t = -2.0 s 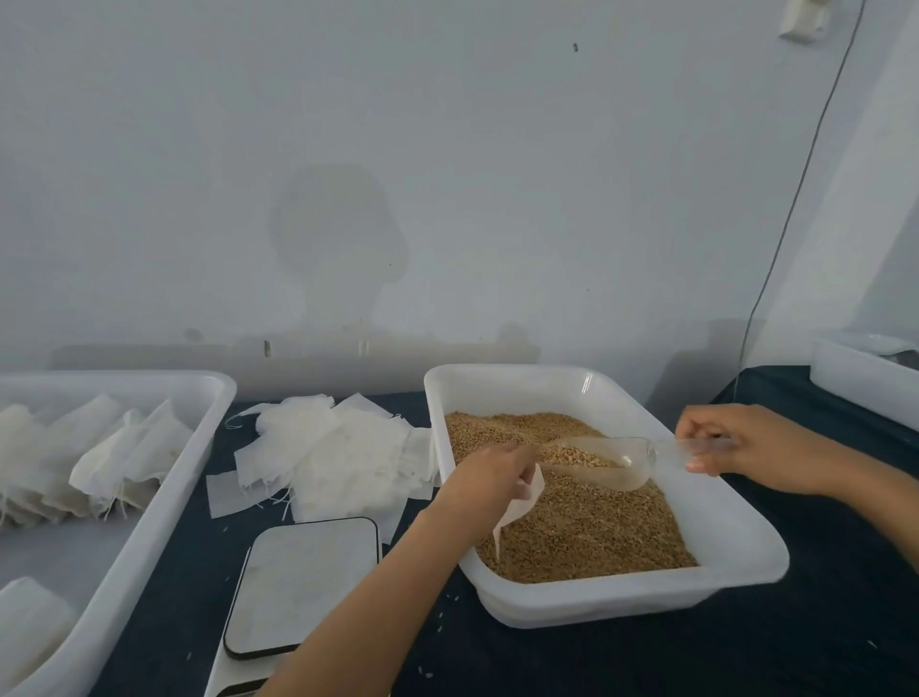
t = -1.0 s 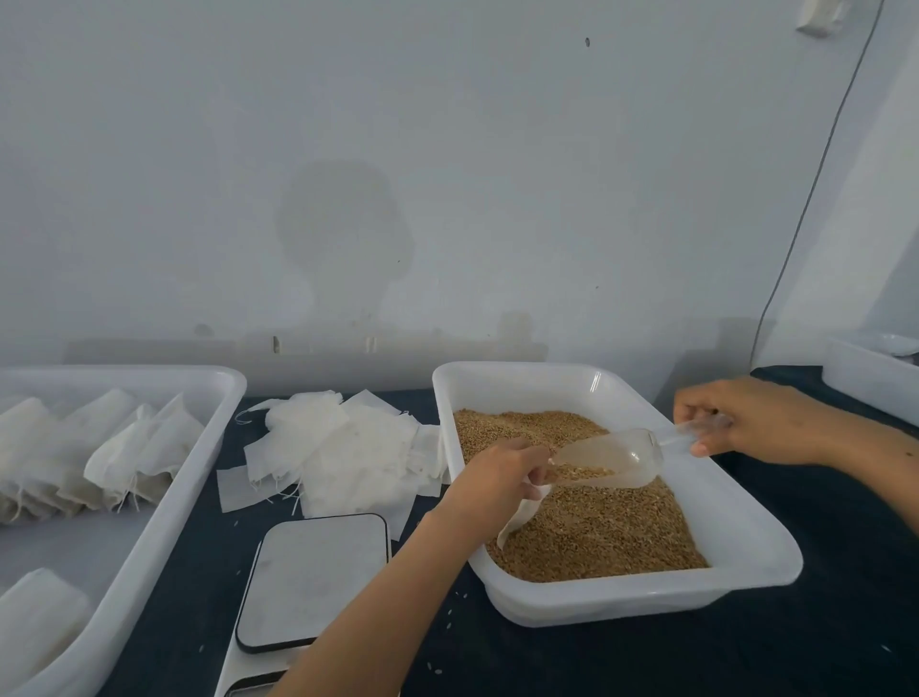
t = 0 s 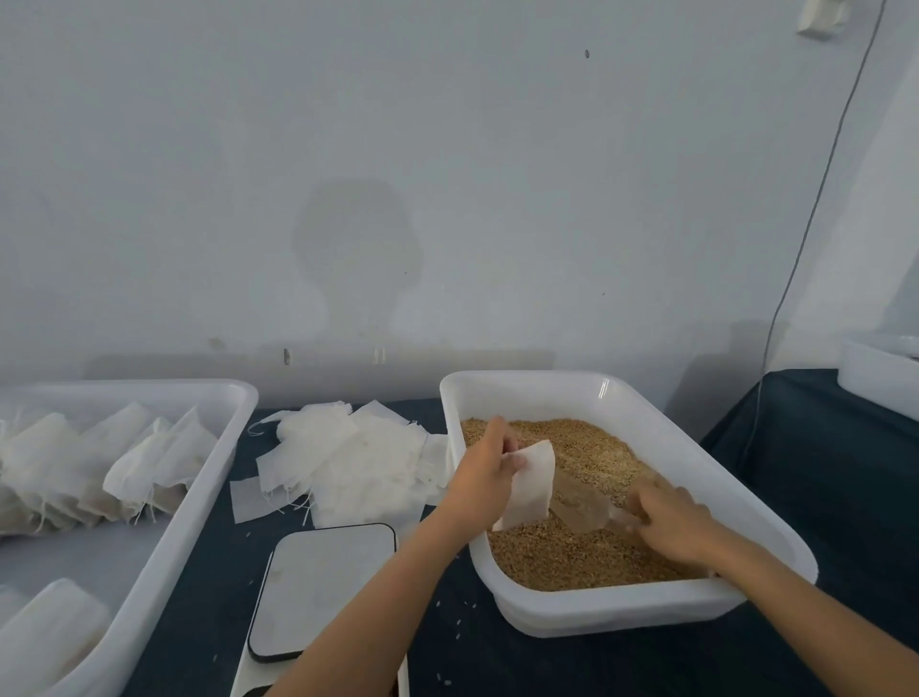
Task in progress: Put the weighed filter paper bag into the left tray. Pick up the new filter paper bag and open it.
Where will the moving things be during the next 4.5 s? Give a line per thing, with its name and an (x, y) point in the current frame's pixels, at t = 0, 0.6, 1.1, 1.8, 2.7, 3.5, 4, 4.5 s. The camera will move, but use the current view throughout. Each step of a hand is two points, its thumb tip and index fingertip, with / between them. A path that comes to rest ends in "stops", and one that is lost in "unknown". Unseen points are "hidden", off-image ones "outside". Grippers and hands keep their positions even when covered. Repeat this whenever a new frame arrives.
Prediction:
white filter paper bag: (528, 484) (479, 446) (337, 532) (332, 547) (349, 549) (50, 539) (35, 639) (74, 632)
left hand: (516, 450)/(515, 454) (461, 430)/(445, 413) (325, 513)/(318, 526) (272, 511)/(262, 495) (365, 531)/(330, 484) (62, 493)/(52, 486) (70, 666)/(78, 620) (94, 655)/(115, 600)
right hand: (615, 519)/(620, 510) (477, 440)/(477, 430) (340, 510)/(351, 509) (396, 489)/(386, 479) (358, 518)/(366, 496) (147, 500)/(116, 477) (104, 588)/(77, 642) (140, 560)/(88, 607)

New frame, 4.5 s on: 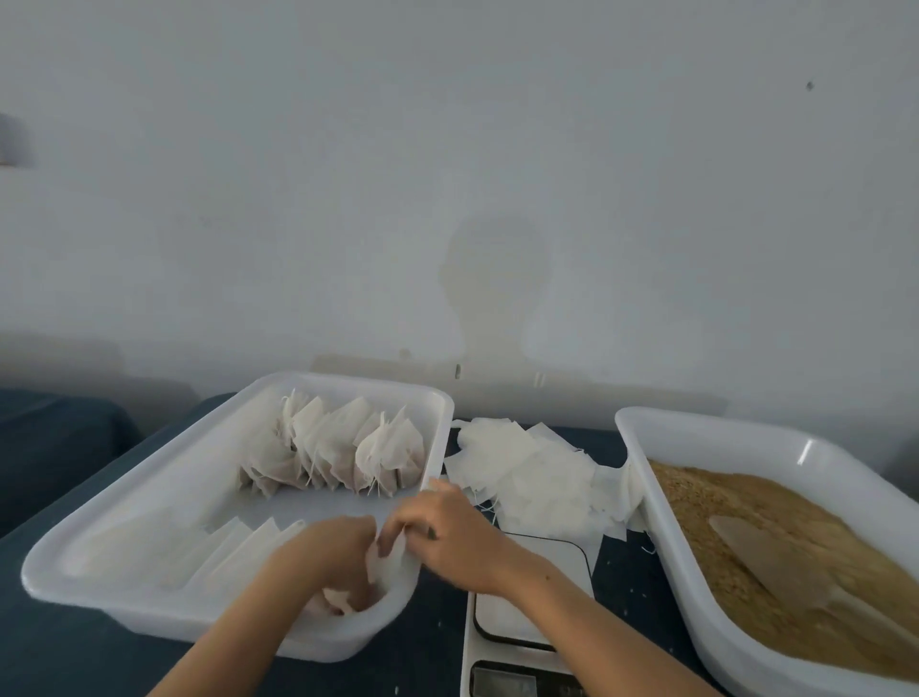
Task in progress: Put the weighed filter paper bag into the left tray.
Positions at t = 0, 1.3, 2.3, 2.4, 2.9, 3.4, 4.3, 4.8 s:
white filter paper bag: hidden (524, 447) (547, 416) (576, 420) (740, 521) (763, 545) (761, 534) (732, 507)
left hand: (363, 593)/(370, 553) (424, 446)/(422, 449) (515, 414)/(501, 422) (556, 417)/(539, 435) (746, 487)/(744, 504) (757, 509)/(770, 532) (788, 520)/(775, 519) (737, 522)/(750, 491)
right hand: (413, 526)/(381, 553) (484, 455)/(506, 449) (569, 397)/(556, 396) (601, 400)/(588, 400) (749, 482)/(747, 507) (760, 516)/(765, 520) (817, 524)/(816, 526) (851, 581)/(860, 576)

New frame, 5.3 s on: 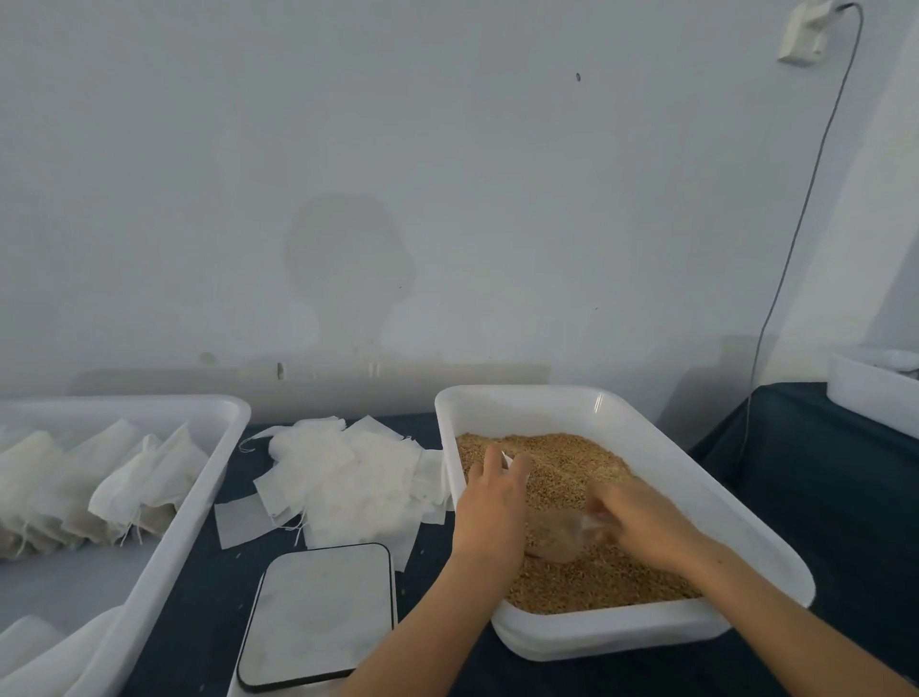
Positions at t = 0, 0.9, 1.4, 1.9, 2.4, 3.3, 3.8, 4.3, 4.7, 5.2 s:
clear plastic scoop: (566, 533) (627, 483) (615, 467) (616, 483) (587, 516) (581, 521) stops
white filter paper bag: (510, 463) (526, 535) (525, 535) (523, 521) (522, 508) (591, 503) (605, 501) (604, 511) (557, 510) (535, 453)
left hand: (505, 496)/(526, 448) (552, 515)/(547, 497) (551, 514)/(545, 499) (523, 479)/(529, 478) (517, 468)/(518, 469) (569, 483)/(556, 490) (577, 501)/(567, 505) (573, 497)/(564, 498) (569, 472)/(567, 479) (511, 445)/(500, 435)
right hand: (590, 527)/(583, 516) (679, 477)/(669, 465) (663, 445)/(645, 435) (665, 505)/(649, 490) (607, 529)/(611, 516) (593, 501)/(601, 498) (604, 497)/(604, 487) (603, 509)/(609, 500) (558, 521)/(557, 505) (542, 437)/(546, 464)

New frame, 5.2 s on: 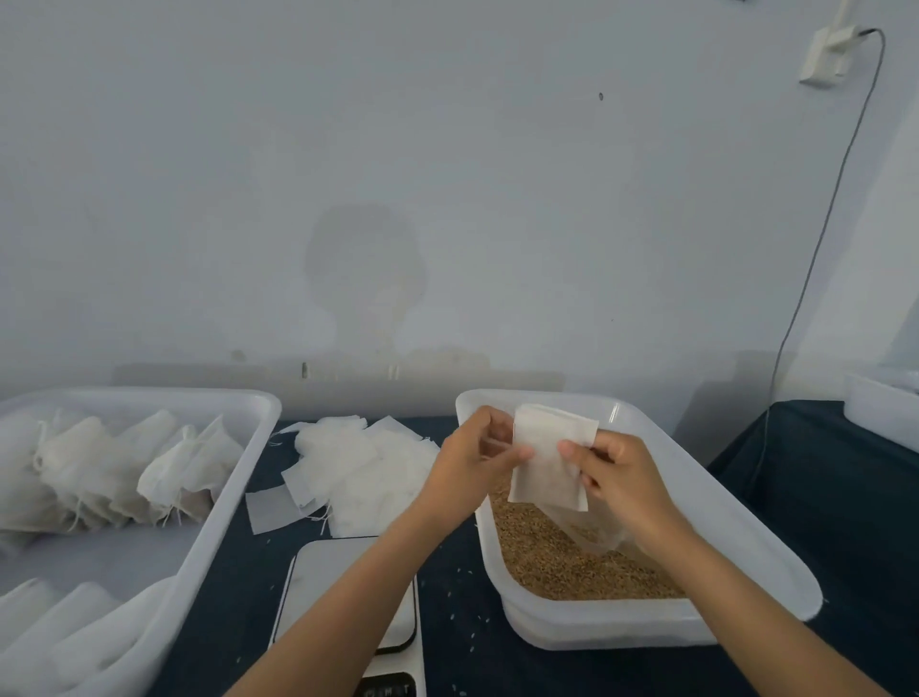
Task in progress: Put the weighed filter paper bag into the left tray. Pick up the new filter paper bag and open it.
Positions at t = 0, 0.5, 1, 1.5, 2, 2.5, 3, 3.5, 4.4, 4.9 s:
white filter paper bag: (551, 456) (379, 512) (355, 555) (354, 558) (354, 558) (356, 549) (144, 431) outside outside outside
left hand: (530, 446)/(519, 437) (353, 476)/(345, 494) (329, 529)/(316, 528) (300, 519)/(291, 507) (309, 527)/(300, 514) (368, 531)/(336, 491) (150, 437)/(139, 437) outside (84, 480)/(99, 446) (89, 485)/(113, 464)
right hand: (560, 440)/(563, 466) (384, 486)/(391, 503) (358, 528)/(363, 536) (410, 497)/(401, 482) (408, 508)/(398, 497) (365, 513)/(366, 490) (177, 437)/(170, 401) outside (313, 460)/(294, 455) (297, 481)/(293, 471)

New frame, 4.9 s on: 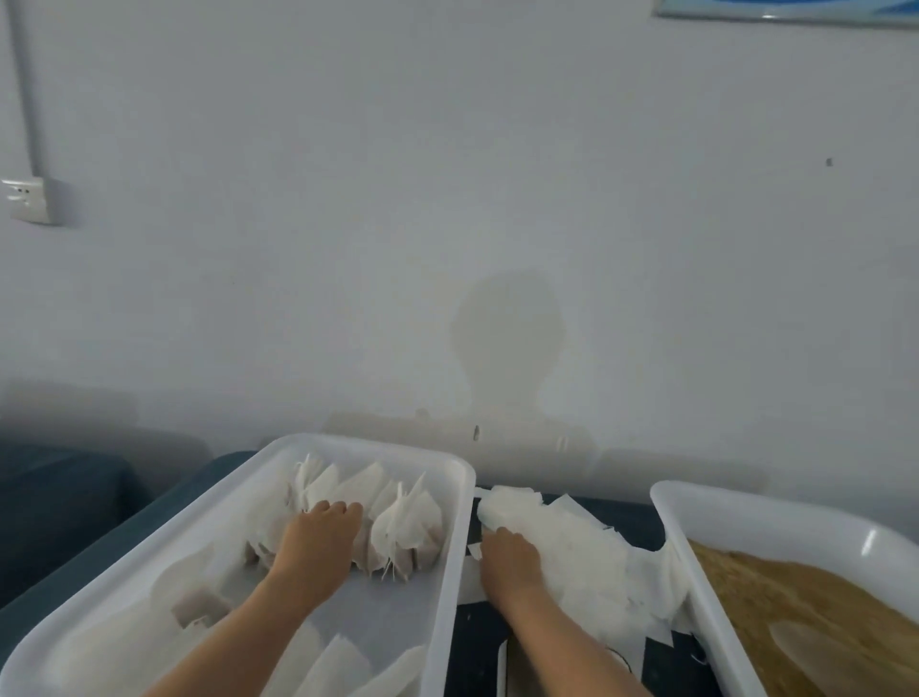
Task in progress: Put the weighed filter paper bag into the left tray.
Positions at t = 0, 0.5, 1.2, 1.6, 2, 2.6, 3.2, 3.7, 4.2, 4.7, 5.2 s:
clear plastic scoop: (844, 665) (844, 665) (844, 665) (844, 665) (844, 665) (844, 665) (844, 665) outside outside outside outside
white filter paper bag: (488, 549) (625, 472) (858, 653) (862, 655) (870, 667) (865, 672) (887, 695) (872, 667) (822, 610) (808, 596) (814, 602)
left hand: (342, 527)/(357, 510) (497, 488)/(501, 484) (835, 594)/(822, 621) (824, 601)/(828, 625) (838, 628)/(836, 643) (838, 652)/(841, 656) (835, 650)/(858, 659) (878, 653)/(859, 647) (811, 640)/(826, 596) (795, 636)/(817, 584) (783, 630)/(822, 594)
right hand: (495, 554)/(488, 541) (660, 445)/(669, 472) (836, 625)/(841, 649) (837, 620)/(834, 638) (838, 623)/(840, 641) (825, 636)/(838, 641) (870, 667)/(886, 695) outside outside outside outside

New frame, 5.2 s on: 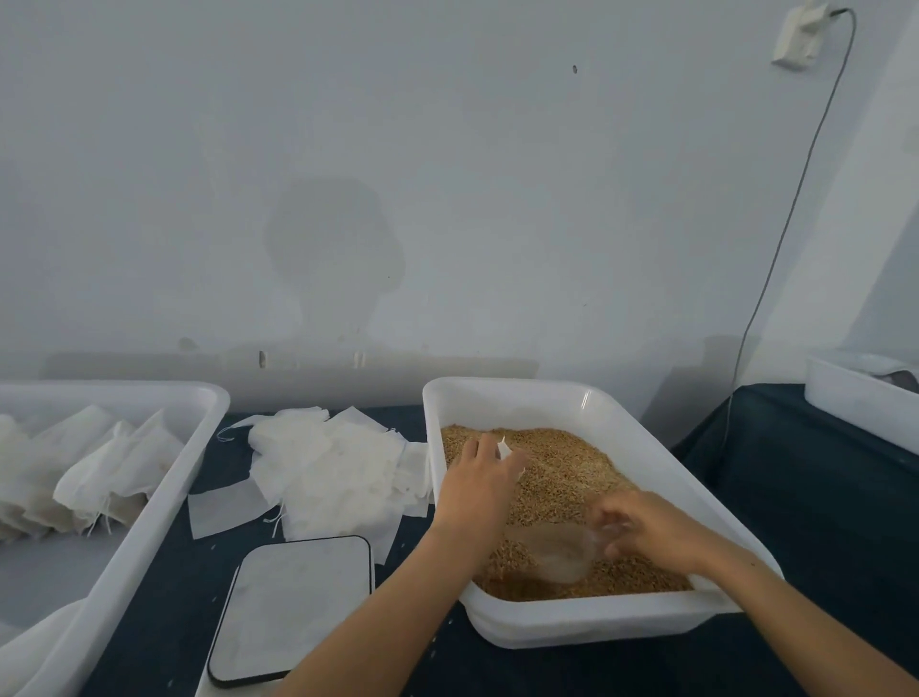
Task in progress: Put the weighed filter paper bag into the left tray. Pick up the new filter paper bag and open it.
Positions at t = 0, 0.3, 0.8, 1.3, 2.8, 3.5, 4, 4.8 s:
clear plastic scoop: (566, 550) (617, 509) (605, 470) (591, 449) (549, 541) stops
white filter paper bag: (505, 453) (520, 480) (522, 507) (513, 523) (480, 443) (309, 555) stops
left hand: (490, 481)/(520, 445) (509, 486)/(521, 476) (538, 497)/(536, 488) (537, 496)/(531, 486) (450, 405)/(450, 416) (289, 523)/(262, 548) (251, 502)/(249, 486) (257, 508)/(253, 495)
right hand: (602, 551)/(593, 542) (663, 517)/(652, 510) (651, 450)/(636, 449) (638, 406)/(611, 409) (470, 438)/(465, 435) (308, 529)/(338, 551) (367, 487)/(361, 469) (358, 497)/(354, 481)

